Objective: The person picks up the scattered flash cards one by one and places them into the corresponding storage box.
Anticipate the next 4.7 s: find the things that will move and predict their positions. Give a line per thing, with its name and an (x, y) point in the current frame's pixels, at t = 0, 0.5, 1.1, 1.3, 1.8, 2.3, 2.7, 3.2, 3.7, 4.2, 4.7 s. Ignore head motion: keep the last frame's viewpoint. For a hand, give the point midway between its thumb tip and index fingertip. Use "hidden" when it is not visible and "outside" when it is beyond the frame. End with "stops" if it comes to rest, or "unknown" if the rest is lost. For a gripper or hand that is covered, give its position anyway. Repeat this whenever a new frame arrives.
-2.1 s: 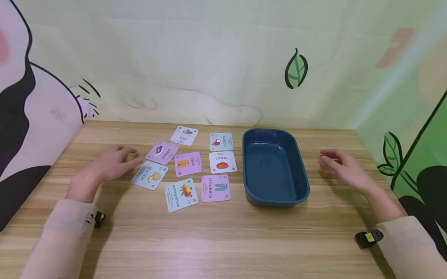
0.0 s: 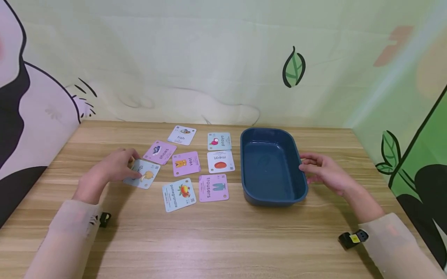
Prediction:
light blue durian flash card: (142, 174) (141, 173) (140, 173) (140, 174) (141, 170) (152, 162) (163, 160) (175, 158) (187, 157) (203, 156) (220, 156)
left hand: (145, 166) (143, 164) (141, 162) (140, 162) (140, 158) (147, 151) (157, 150) (169, 149) (178, 149) (193, 149) (208, 149)

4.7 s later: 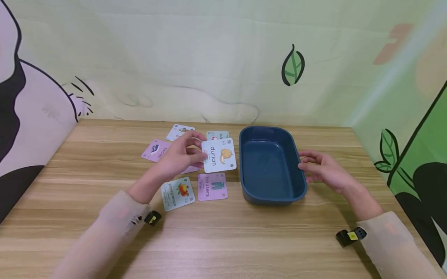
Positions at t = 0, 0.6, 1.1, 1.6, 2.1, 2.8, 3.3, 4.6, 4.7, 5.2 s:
light blue durian flash card: (219, 155) (237, 162) (249, 164) (259, 165) (264, 172) (264, 180) (264, 184) stops
left hand: (206, 148) (224, 152) (237, 153) (249, 153) (257, 160) (257, 164) (257, 164) (209, 150) (203, 149) (187, 146)

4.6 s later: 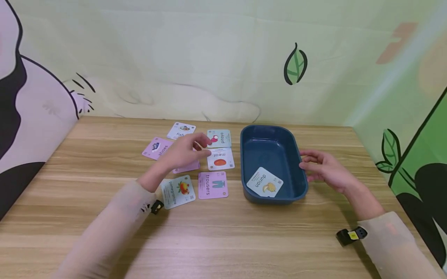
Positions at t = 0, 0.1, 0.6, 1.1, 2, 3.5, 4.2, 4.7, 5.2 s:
left hand: (209, 148) (204, 147) (188, 144) (177, 142) (164, 140) (161, 144) (155, 142) (152, 142) (152, 139)

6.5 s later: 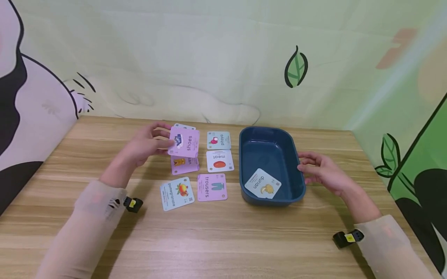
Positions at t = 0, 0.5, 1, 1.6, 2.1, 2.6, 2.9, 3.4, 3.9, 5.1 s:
pink shoes flash card: (184, 142) (205, 149) (224, 155) (244, 163) (254, 172) (264, 185) stops
left hand: (175, 136) (195, 142) (212, 147) (231, 154) (241, 161) (239, 160) (227, 156) (206, 145) (190, 137) (180, 138)

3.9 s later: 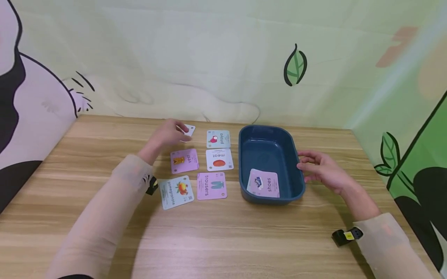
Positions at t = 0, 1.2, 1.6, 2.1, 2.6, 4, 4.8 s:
white fish flash card: (187, 130) (184, 131) (183, 133) (180, 132) (178, 132) (200, 138) (215, 142)
left hand: (189, 136) (179, 137) (178, 139) (174, 133) (173, 132) (194, 136) (208, 139)

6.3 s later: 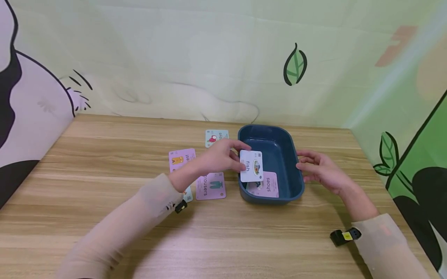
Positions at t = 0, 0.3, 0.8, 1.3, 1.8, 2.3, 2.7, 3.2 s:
white fish flash card: (251, 166) (251, 168) (254, 171) (257, 174) (256, 181) stops
left hand: (244, 158) (246, 160) (248, 160) (250, 163) (250, 161) (237, 156) (217, 151) (196, 151)

